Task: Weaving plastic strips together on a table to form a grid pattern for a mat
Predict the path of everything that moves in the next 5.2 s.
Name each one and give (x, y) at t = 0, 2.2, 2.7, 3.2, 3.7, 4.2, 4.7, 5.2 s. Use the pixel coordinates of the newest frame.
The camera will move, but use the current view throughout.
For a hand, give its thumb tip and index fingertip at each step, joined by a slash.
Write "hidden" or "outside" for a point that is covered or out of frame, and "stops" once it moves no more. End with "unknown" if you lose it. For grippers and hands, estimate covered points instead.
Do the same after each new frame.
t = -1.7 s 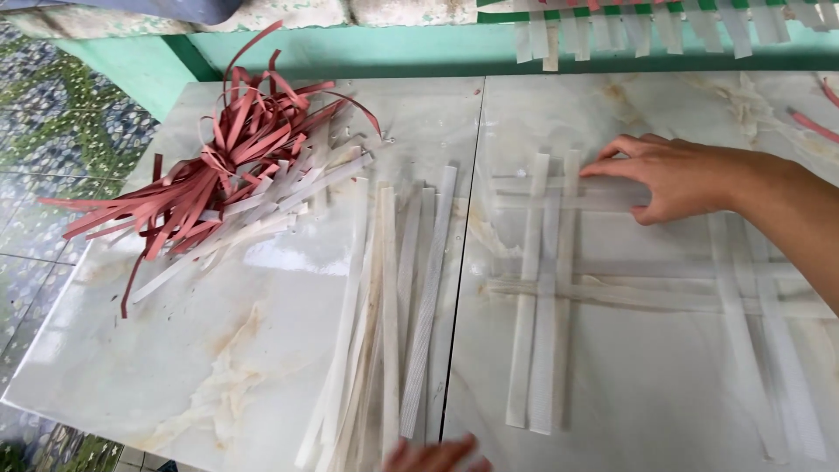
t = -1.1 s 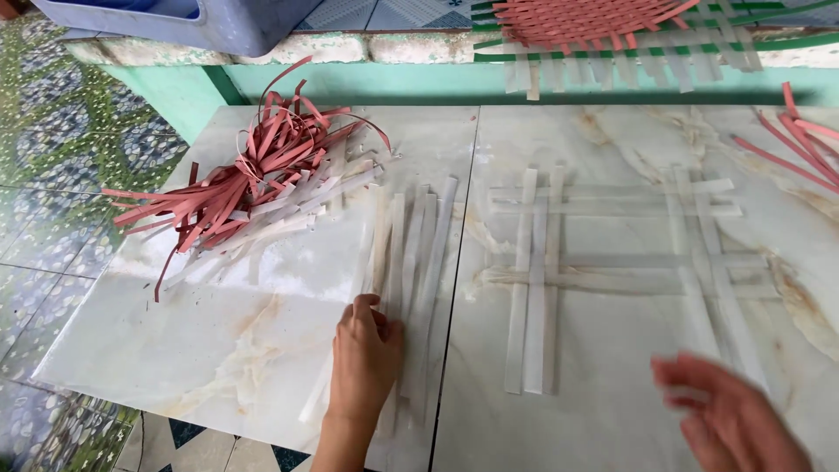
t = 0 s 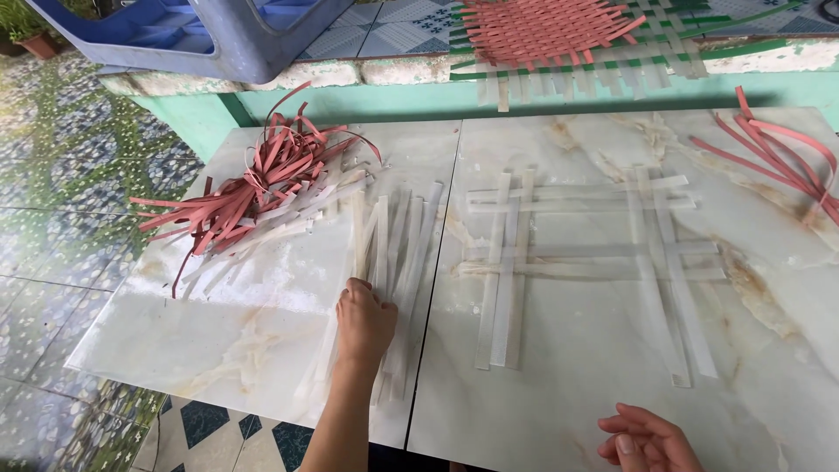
translucent white plastic strip: hidden (591, 344) (659, 350) (744, 357) outside outside outside (830, 360)
right hand: (622, 440)/(619, 411) (581, 349)/(569, 357) unknown

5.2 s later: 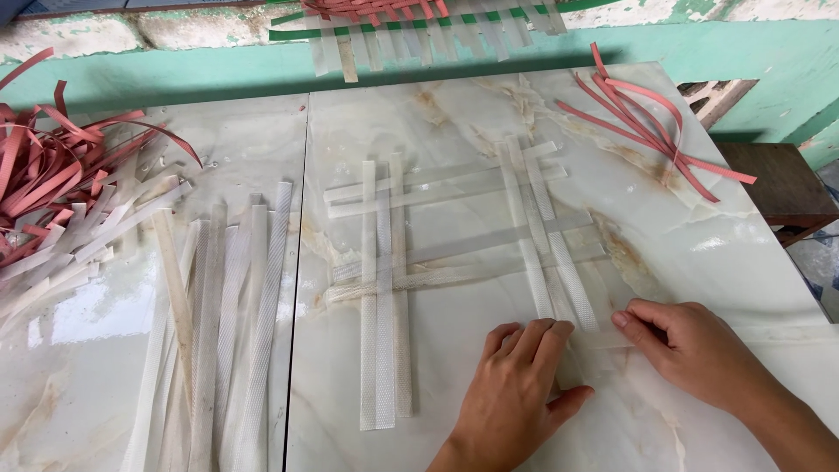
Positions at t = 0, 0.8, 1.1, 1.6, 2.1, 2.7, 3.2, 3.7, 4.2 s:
translucent white plastic strip: (714, 334) (677, 338) (629, 328) (614, 330) (575, 341) (549, 335) (541, 337) (527, 341) (529, 339)
left hand: (583, 388)/(569, 335) (581, 396)/(564, 338) (587, 398)/(561, 345) (591, 403)/(561, 367) (592, 409)/(564, 357) (593, 415)/(561, 354) (510, 426)/(486, 368) (391, 420)/(388, 375) (386, 406)/(375, 391)
right hand: (617, 319)/(657, 347) (658, 354)/(645, 333) (611, 343)/(603, 325) (653, 336)/(632, 318) (667, 332)/(657, 314) (639, 321)/(632, 306) (615, 336)/(608, 320) (417, 367)/(407, 342) (437, 366)/(427, 351)

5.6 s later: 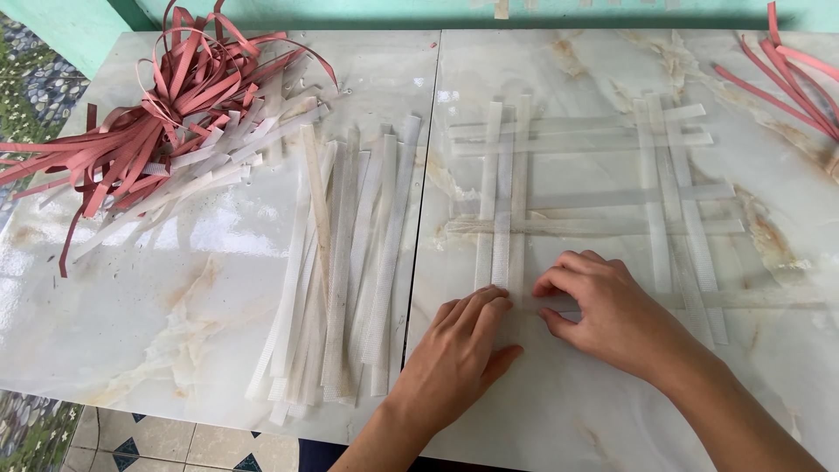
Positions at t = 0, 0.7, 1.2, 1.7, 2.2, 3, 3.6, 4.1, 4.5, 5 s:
translucent white plastic strip: (666, 300) (668, 303) (665, 303) (670, 305) (662, 305) (659, 303) (659, 305) (660, 306) (660, 303) (646, 302)
left hand: (513, 342)/(509, 310) (515, 360)/(508, 290) (493, 360)/(503, 297) (482, 347)/(504, 292) (483, 343)/(499, 319) (486, 347)/(495, 319) (485, 344)/(501, 331) (492, 344)/(505, 331) (490, 343)/(503, 338) (492, 343)/(500, 341)
right hand: (544, 312)/(543, 306) (544, 308)/(540, 285) (538, 310)/(532, 277) (514, 331)/(512, 297) (514, 333)/(501, 304) (516, 332)/(517, 294) (520, 330)/(517, 301) (519, 333)/(525, 292) (519, 348)/(535, 289) (518, 351)/(542, 293)

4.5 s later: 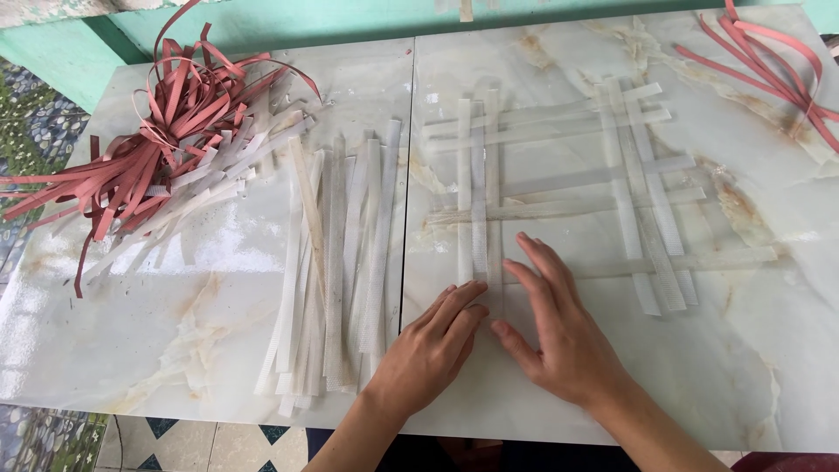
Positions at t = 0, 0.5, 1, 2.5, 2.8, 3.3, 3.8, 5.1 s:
translucent white plastic strip: (620, 267) (608, 269) (594, 270) (570, 263) stops
left hand: (471, 320)/(482, 314) (473, 320)/(480, 317) (482, 328)/(477, 323) (535, 273)/(521, 221) (531, 264)/(520, 219) (479, 247)/(472, 218) (480, 253)/(464, 207) (478, 253)/(466, 201)
right hand: (496, 321)/(506, 266) (496, 325)/(513, 269) (500, 322)/(513, 270) (608, 272)/(605, 211) (612, 263)/(608, 207) (659, 222)/(660, 196) (561, 218)/(570, 181) (566, 218)/(572, 188)

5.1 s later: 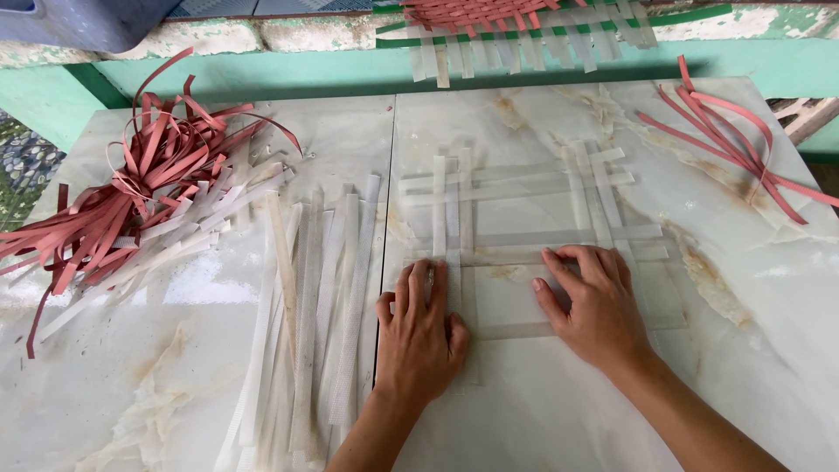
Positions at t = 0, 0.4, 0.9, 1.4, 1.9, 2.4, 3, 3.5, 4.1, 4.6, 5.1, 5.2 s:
left hand: (452, 319)/(441, 266) (451, 321)/(441, 266) (450, 319)/(444, 272) (449, 318)/(443, 270) (449, 319)/(443, 269) (450, 293)/(440, 258) (486, 209)/(449, 175) (490, 206)/(448, 171) (489, 207)/(454, 175) (489, 209)/(450, 175) stops
right hand: (540, 284)/(544, 253) (540, 284)/(545, 252) (528, 289)/(539, 239) (530, 285)/(538, 240) (528, 287)/(542, 236) (567, 248)/(565, 214) (549, 204)/(597, 157) (553, 197)/(606, 155) (563, 196)/(603, 169) (563, 192)/(610, 164) (571, 191)/(633, 164) (573, 191)/(637, 164)

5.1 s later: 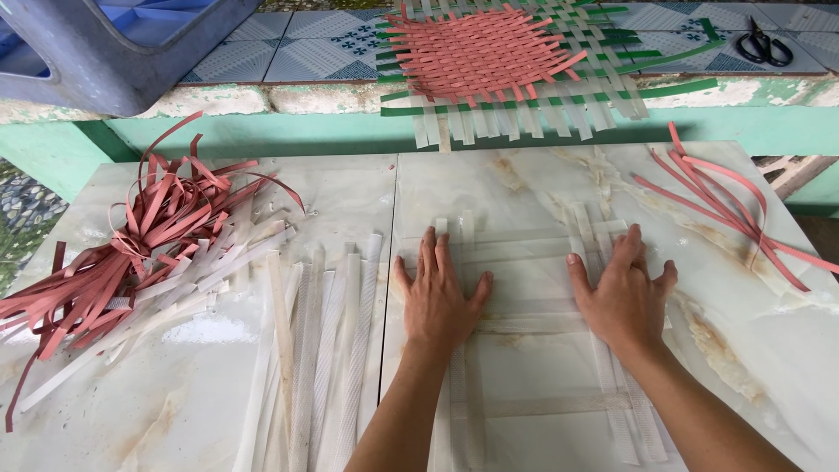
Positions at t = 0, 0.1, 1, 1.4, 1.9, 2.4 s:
left hand: (489, 275)/(447, 239) (488, 275)/(446, 240) (492, 275)/(448, 237) (489, 273)/(445, 235) (490, 272)/(474, 253) (488, 275)/(485, 258)
right hand: (572, 258)/(632, 231) (573, 257)/(635, 231) (554, 256)/(619, 219) (559, 254)/(624, 219) (557, 259)/(611, 217) (564, 258)/(617, 218)

